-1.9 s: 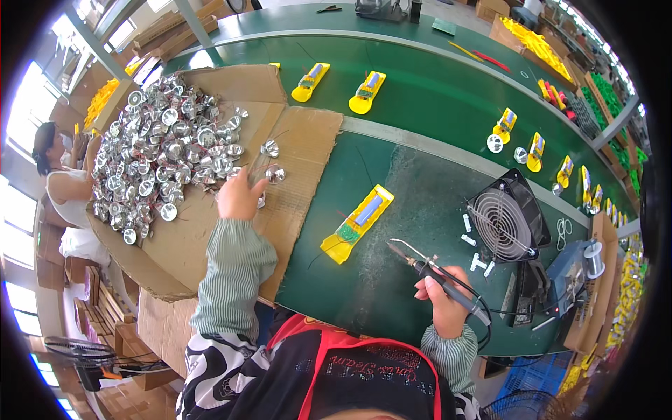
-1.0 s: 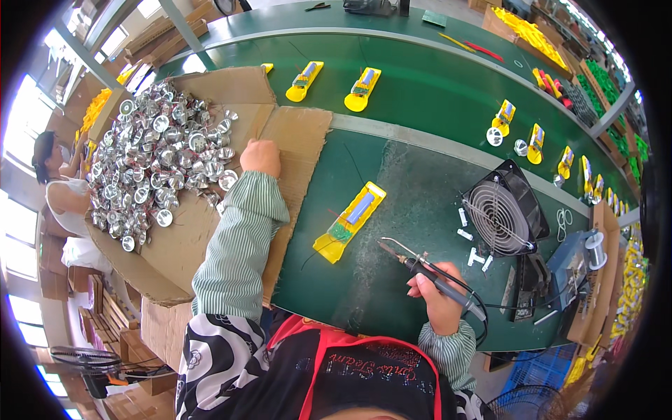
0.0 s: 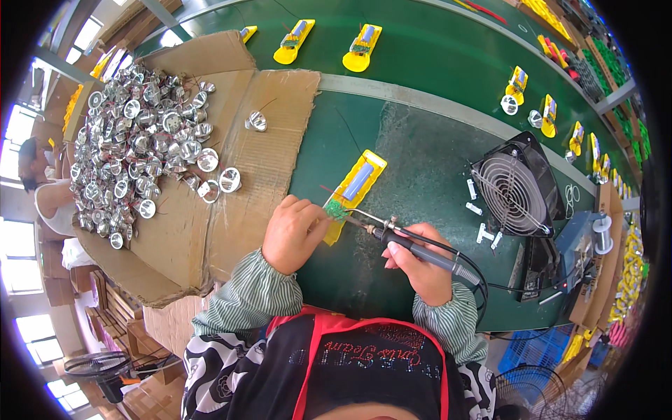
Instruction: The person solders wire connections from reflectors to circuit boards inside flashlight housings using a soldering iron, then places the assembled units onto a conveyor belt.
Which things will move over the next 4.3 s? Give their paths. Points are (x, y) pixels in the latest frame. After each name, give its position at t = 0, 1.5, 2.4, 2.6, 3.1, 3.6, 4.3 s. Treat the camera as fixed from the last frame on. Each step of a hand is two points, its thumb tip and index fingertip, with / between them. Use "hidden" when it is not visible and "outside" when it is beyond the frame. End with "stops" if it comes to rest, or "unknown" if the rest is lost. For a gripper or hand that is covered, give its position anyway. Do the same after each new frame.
soldering iron: (420, 251) (431, 255) (412, 244) (411, 244) (430, 249) (448, 253) (457, 244)
yellow flashlight housing: (350, 194) (350, 194) (350, 194) (350, 194) (350, 194) (355, 188) (522, 88)
yellow flashlight housing: (361, 47) (361, 47) (361, 47) (361, 47) (361, 47) (361, 47) (415, 40)
silver reflector with wires: hidden (297, 231) hidden hidden hidden hidden (507, 97)
left hand: (324, 223)/(320, 221) (298, 229)/(298, 208) (321, 218)/(316, 215) (322, 219)/(316, 215) (322, 220)/(316, 216) (337, 235)/(328, 212) (415, 70)/(420, 42)
right hand: (392, 248)/(395, 237) (405, 250)/(410, 241) (385, 241)/(390, 231) (383, 241)/(387, 231) unknown

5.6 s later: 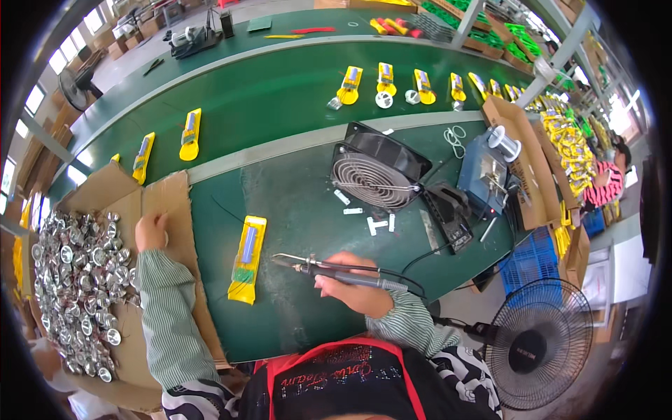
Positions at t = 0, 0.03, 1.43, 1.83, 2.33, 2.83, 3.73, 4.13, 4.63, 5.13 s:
soldering iron: (341, 275) (344, 275) (322, 271) (333, 273) (330, 273) (327, 276) (351, 261) (370, 248) (361, 250) (360, 257)
yellow flashlight housing: (247, 258) (247, 258) (247, 258) (247, 258) (247, 258) (247, 258) (255, 249) (325, 122) (361, 92) (361, 92)
yellow flashlight housing: (190, 134) (190, 134) (190, 134) (190, 134) (190, 134) (190, 134) (190, 134) (190, 134) (236, 109) (243, 182)
silver reflector with wires: (169, 239) (169, 240) hidden hidden hidden hidden (249, 299) (290, 214) (345, 112) (345, 112)
left hand: (164, 215)/(159, 215) (169, 216)/(166, 216) (243, 282)/(239, 283) (243, 284)/(239, 281) (246, 283)/(242, 283) (247, 284)/(244, 285) (261, 299)/(249, 279) (310, 151)/(305, 134) (233, 130)/(225, 102) (240, 212)/(233, 184)
right hand: (325, 279)/(327, 270) (326, 279)/(327, 270) (297, 279)/(298, 269) (310, 281)/(310, 270) (304, 282)/(305, 273) (303, 282)/(303, 274) (331, 264)/(332, 257) (348, 251)/(351, 243) (340, 250)/(340, 247) (340, 260)/(341, 253)

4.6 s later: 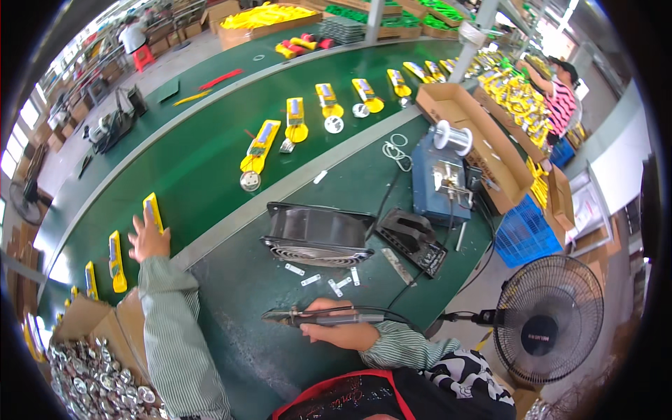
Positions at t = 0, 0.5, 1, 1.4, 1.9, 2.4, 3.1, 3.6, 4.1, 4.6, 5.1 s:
soldering iron: (326, 318) (326, 330) (329, 344) (330, 344) (324, 354) (314, 357) (294, 352) (301, 351) (295, 354) (304, 352) (301, 355)
yellow flashlight housing: (153, 215) (189, 290) (237, 345) stops
silver reflector with wires: hidden hidden hidden (167, 400) (198, 410) (227, 413) hidden hidden hidden hidden hidden
silver reflector with wires: hidden hidden hidden hidden (191, 399) (199, 386) stops
left hand: (163, 232)/(144, 207) (200, 318)/(182, 295) (167, 386)/(164, 383) (164, 391)/(163, 388) (176, 392)/(171, 388) (223, 388)/(219, 387) (234, 382)/(231, 383) unknown
right hand: (305, 328)/(304, 322) (307, 341)/(306, 332) (315, 353)/(315, 342) (316, 353)/(314, 342) (309, 362)/(306, 352) (295, 369)/(291, 359) (277, 366)/(274, 356) (282, 364)/(279, 354) stops

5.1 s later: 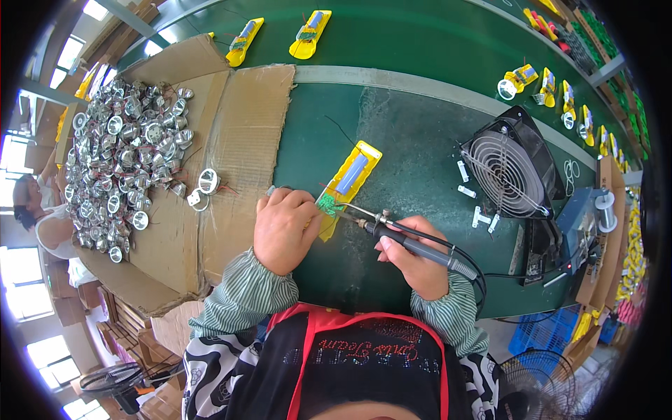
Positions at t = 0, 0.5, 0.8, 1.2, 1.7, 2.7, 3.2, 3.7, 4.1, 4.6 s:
soldering iron: (414, 246) (414, 249) (433, 249) (441, 249) (451, 242) (468, 256) (459, 262) (452, 265) (442, 274) (426, 279)
yellow flashlight housing: (344, 187) (344, 187) (348, 184) (362, 184) (505, 69) stops
yellow flashlight housing: (310, 34) (310, 34) (310, 34) (310, 34) (310, 34) (371, 166) (352, 218) stops
silver reflector with wires: (274, 191) (274, 191) (274, 191) (274, 191) (274, 191) (274, 191) (274, 191) (279, 273) (277, 261) hidden
left hand: (316, 219)/(313, 216) (317, 223)/(314, 220) (321, 219)/(318, 216) (329, 231)/(319, 208) (434, 65)/(428, 44) (337, 198)/(353, 168) (294, 207)/(292, 190) (281, 261)/(265, 257) (284, 244)/(282, 242) (315, 244)/(312, 240)
right hand: (385, 243)/(388, 232) (385, 245)/(390, 236) (403, 244)/(405, 234) (418, 245)/(419, 235) (433, 233)/(431, 227) (447, 247)/(452, 237) (444, 259)/(452, 247) (432, 262)/(440, 248) (423, 272)/(429, 260) (402, 278)/(406, 264)

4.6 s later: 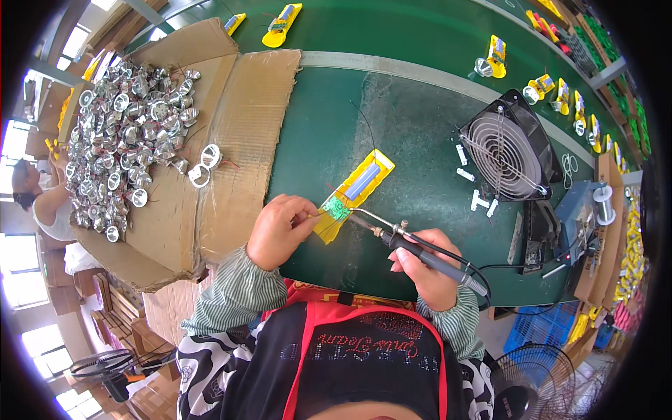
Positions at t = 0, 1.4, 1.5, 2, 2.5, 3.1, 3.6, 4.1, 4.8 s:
soldering iron: (425, 256) (414, 244) (414, 244) (412, 246) (419, 245) (422, 249) (417, 252) (421, 242) (451, 226)
yellow flashlight housing: (352, 195) (352, 195) (352, 195) (352, 195) (352, 195) (352, 195) (352, 195) (346, 190) (450, 66)
right hand: (401, 254)/(405, 240) (390, 242)/(393, 231) (389, 242)/(392, 231) (388, 244)/(391, 232) (395, 243)/(398, 232) (396, 247)/(398, 236) (391, 250)/(394, 239) (398, 242)/(401, 229) (432, 216)/(432, 212)

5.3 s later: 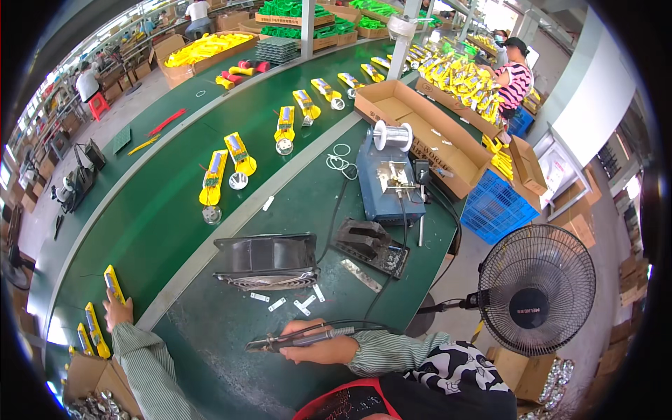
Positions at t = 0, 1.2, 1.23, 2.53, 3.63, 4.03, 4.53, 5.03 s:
soldering iron: (304, 338) (309, 366) (309, 367) (290, 379) (289, 379) (290, 380) (288, 379) (301, 361)
yellow flashlight housing: (114, 289) (236, 382) (236, 382) (236, 382) (236, 382) (236, 382) (228, 391) (210, 367)
left hand: (122, 306)/(102, 289) outside outside (243, 414)/(241, 416) (241, 412)/(237, 413) (242, 413)/(239, 414) outside (232, 403)/(212, 392)
right hand: (284, 351)/(284, 347) (300, 376)/(296, 366) (299, 377)/(296, 367) (278, 394)/(273, 387) (274, 393)/(270, 386) (276, 394)/(270, 386) (272, 396)/(270, 389) (282, 376)/(282, 373)

